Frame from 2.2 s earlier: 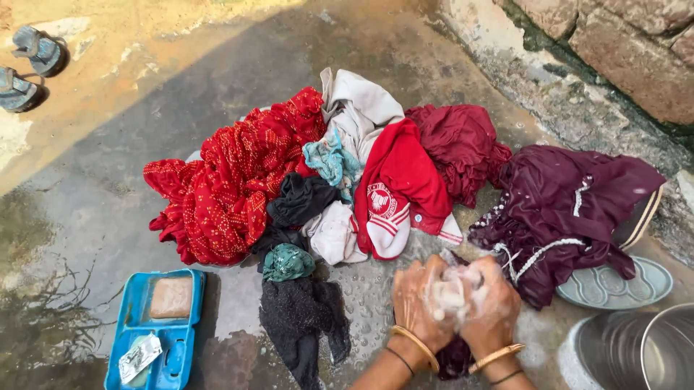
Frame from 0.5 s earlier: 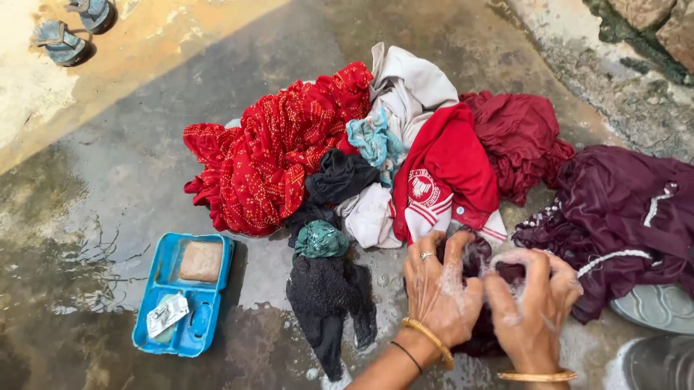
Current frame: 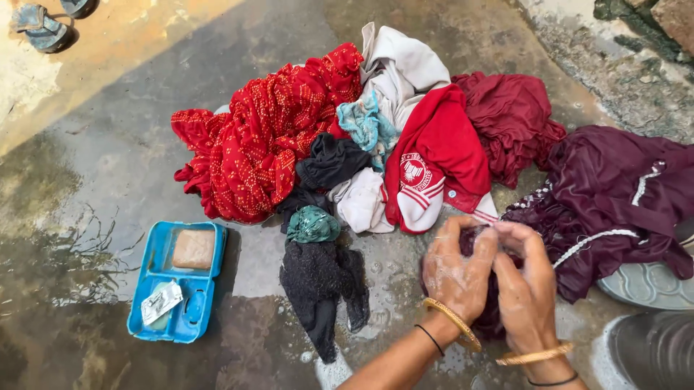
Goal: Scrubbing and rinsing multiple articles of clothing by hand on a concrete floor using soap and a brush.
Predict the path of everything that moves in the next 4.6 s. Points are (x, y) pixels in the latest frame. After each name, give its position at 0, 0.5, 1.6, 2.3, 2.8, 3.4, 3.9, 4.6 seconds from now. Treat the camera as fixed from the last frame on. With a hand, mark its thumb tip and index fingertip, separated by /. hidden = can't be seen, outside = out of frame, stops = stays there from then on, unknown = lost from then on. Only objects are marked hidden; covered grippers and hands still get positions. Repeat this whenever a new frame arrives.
maroon garment with white floral embroidery: (483, 282) (506, 244) (473, 254) (489, 268) (477, 245) (494, 261) (468, 278) (465, 318)
left hand: (489, 238)/(476, 228) (494, 227)/(480, 226) (475, 207)/(464, 212) (487, 245)/(478, 243) (473, 236)/(466, 228) (471, 229)/(466, 233) (458, 242)/(450, 244) (455, 286)/(451, 303)
right hand: (501, 248)/(503, 233) (517, 216)/(519, 221) (487, 213)/(494, 219) (497, 249)/(507, 250) (484, 235)/(491, 234) (493, 227)/(492, 233) (476, 244)/(483, 249) (476, 292)/(478, 289)

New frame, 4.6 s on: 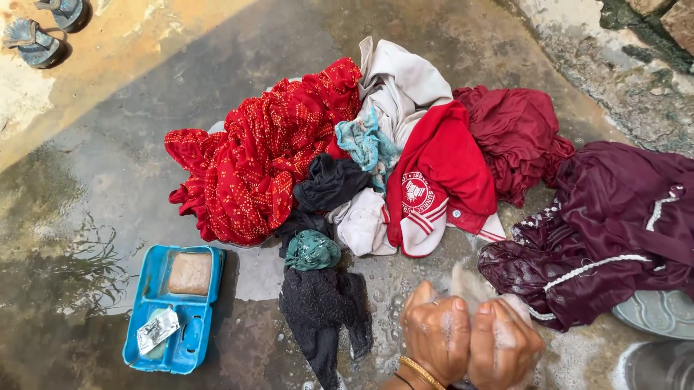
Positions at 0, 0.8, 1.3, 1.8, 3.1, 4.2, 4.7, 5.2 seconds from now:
maroon garment with white floral embroidery: (473, 336) (480, 373) (477, 323) (525, 333) (494, 239) (490, 369) stops
left hand: (462, 304)/(458, 320) outside/(455, 353) (464, 225)/(470, 219) (461, 334)/(509, 287) (613, 380)/outside (493, 75)/(510, 112) outside/(625, 26) (579, 138)/(559, 136)
right hand: (483, 308)/(484, 305) (497, 254)/(553, 186) (492, 322)/(518, 268) (645, 225)/(615, 221) (592, 134)/(595, 127) (559, 201)/(495, 184) (503, 331)/(420, 277) (495, 273)/(460, 265)

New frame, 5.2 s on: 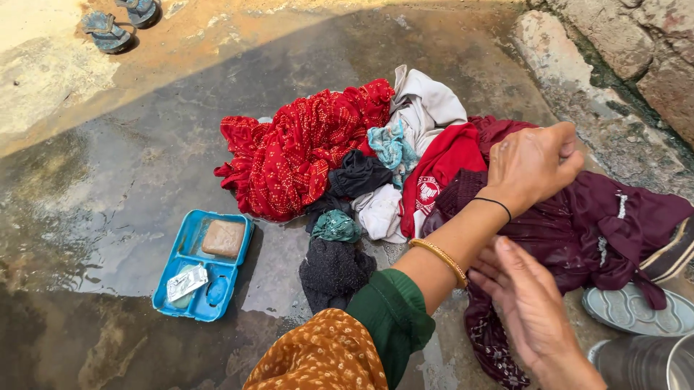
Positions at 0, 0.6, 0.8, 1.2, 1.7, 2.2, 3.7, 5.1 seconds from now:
maroon garment with white floral embroidery: (499, 255) (492, 254) (522, 229) (509, 252) (578, 195) (548, 240) (607, 192) (514, 250)
left hand: (579, 153)/(563, 151) (546, 197)/(531, 164) (534, 207)/(502, 157) (607, 193)/(574, 199) (569, 235)/(555, 186) (561, 286)/(504, 189) (546, 273)/(517, 200) (521, 283)/(472, 200)
right hand: (506, 244)/(475, 243) (498, 214)/(522, 180) (546, 193)/(549, 185) (511, 258)/(541, 194) outside (541, 168)/(548, 164) (554, 154)/(592, 137) (487, 201)/(517, 178)

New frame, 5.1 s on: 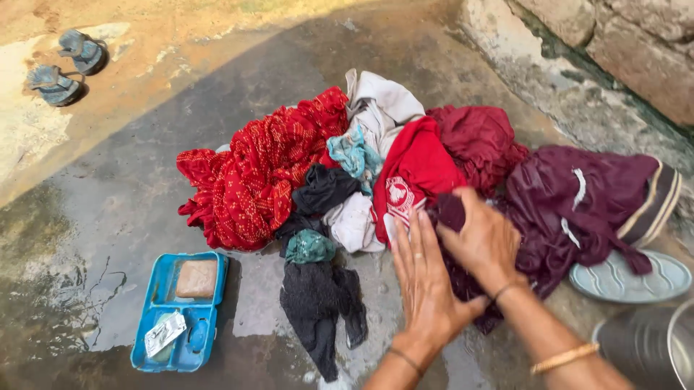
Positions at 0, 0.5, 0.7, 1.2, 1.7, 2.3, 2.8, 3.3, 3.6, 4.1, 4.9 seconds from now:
maroon garment with white floral embroidery: (466, 260) (451, 261) (487, 213) (449, 255) (489, 202) (498, 253) (557, 281) (477, 289) (356, 187) stops
maroon garment with white lace trim: (569, 211) (569, 211) (569, 211) (569, 211) (569, 211) (569, 211) (569, 211) (569, 211) (569, 211) (521, 280) (451, 295)
left hand: (481, 291)/(416, 216) (468, 298)/(408, 219) (510, 259)/(443, 183) (474, 296)/(410, 204) (398, 173)/(430, 154) (457, 244)/(463, 222) (579, 319)/(570, 276) (463, 294)/(505, 268) (479, 266)/(482, 227) (489, 279)/(460, 245) (461, 277)/(457, 276)
right hand: (432, 214)/(456, 185) (443, 235)/(452, 209) (457, 150)/(486, 118) (428, 213)/(446, 184) (588, 168)/(554, 173) (510, 233)/(537, 192) (524, 229)/(507, 223) (475, 213)/(453, 204) (479, 263)/(499, 224) (490, 293)/(502, 274) (485, 272)/(491, 275)

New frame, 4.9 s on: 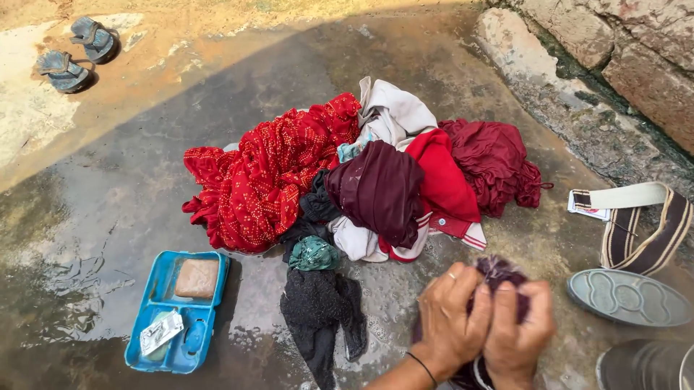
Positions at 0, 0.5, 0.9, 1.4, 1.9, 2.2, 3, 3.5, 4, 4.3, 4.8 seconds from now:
maroon garment with white lace trim: (490, 309) (485, 302) (483, 294) (483, 303) (485, 284) (482, 298) (495, 295) (492, 288) (501, 294) (504, 288) (489, 293)
left hand: (488, 287)/(482, 286) (486, 307)/(473, 297) (497, 290)/(487, 282) (484, 283)/(470, 276) (492, 278)/(468, 259) (477, 280)/(466, 270) (492, 295)/(484, 277) (480, 296)/(472, 285) (492, 285)/(483, 267) (499, 281)/(484, 291) (481, 292)/(467, 278)
right hand: (511, 284)/(516, 287) (512, 298)/(512, 304) (499, 273)/(508, 283) (492, 283)/(501, 276) (501, 280)/(511, 284) (495, 277)/(505, 278) (503, 284)/(503, 283) (500, 284)/(511, 293) (500, 275)/(510, 281) (511, 278)/(512, 282) (497, 282)/(502, 285)

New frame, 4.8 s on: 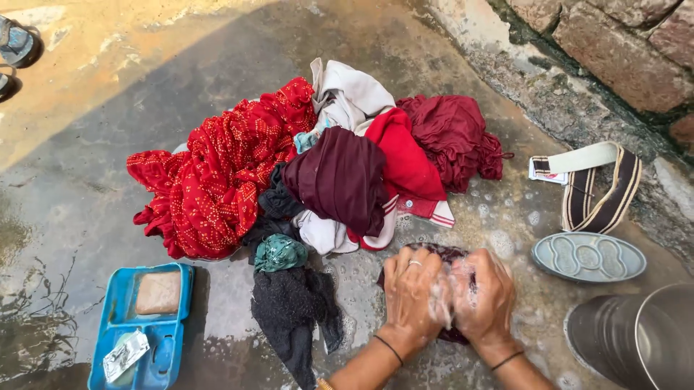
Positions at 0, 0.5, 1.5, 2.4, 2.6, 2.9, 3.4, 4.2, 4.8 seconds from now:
maroon garment with white lace trim: (447, 290) (459, 288) (464, 310) (462, 309) (443, 310) (454, 291) (448, 301) (445, 291) (447, 287)
left hand: (448, 276)/(434, 263) (453, 274)/(444, 255) (471, 267)/(463, 275) (461, 266)/(453, 279) (438, 277)/(429, 285) (453, 285)/(447, 284) (446, 275)/(437, 275) (448, 285)/(439, 280) (448, 275)/(437, 256)
right hand: (464, 263)/(470, 264) (465, 265)/(477, 265) (478, 267)/(480, 269) (464, 285)/(467, 280) (447, 284)/(461, 279) (463, 282)/(465, 276) (466, 278)/(473, 281) (452, 270)/(467, 271) (460, 280)/(474, 272)

